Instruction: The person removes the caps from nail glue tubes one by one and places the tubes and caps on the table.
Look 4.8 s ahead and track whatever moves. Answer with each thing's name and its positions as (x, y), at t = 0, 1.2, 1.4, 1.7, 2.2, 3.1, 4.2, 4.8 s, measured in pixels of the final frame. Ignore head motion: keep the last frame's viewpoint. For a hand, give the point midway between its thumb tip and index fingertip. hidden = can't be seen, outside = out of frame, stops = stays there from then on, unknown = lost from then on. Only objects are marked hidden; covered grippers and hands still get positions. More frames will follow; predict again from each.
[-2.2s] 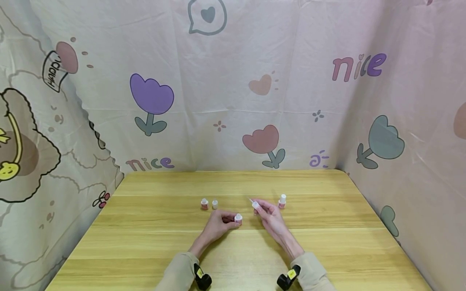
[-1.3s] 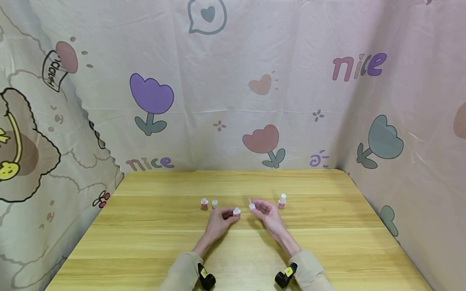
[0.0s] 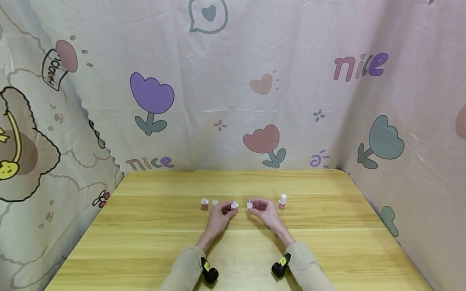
right hand: (244, 208) (242, 207) (241, 207) (240, 206) (240, 206) (242, 207) (251, 211) (260, 213)

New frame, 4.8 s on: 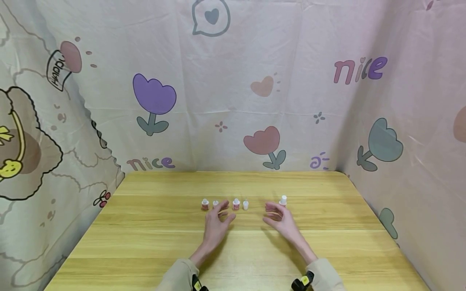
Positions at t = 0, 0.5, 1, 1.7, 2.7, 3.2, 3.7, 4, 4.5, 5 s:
pink nail glue bottle with white cap: (283, 200) (283, 200) (283, 200) (283, 200) (283, 200) (283, 202) (282, 204) (278, 207) (267, 217) (249, 221)
left hand: (227, 211) (233, 213) (242, 215) (259, 212) (277, 206) (281, 207) (281, 209) (277, 213) (267, 224) (248, 229)
right hand: (261, 214) (275, 212) (289, 210) (297, 208) (303, 209) (304, 210) (302, 211) (297, 211) (288, 211) (272, 214)

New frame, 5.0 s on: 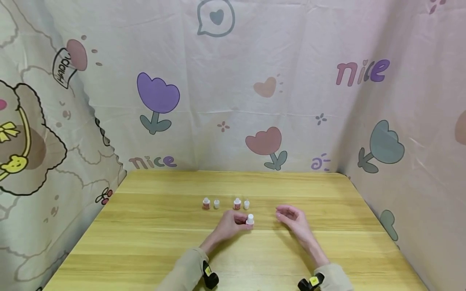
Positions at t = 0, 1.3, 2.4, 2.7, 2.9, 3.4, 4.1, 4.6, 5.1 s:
right hand: (273, 214) (247, 221) stops

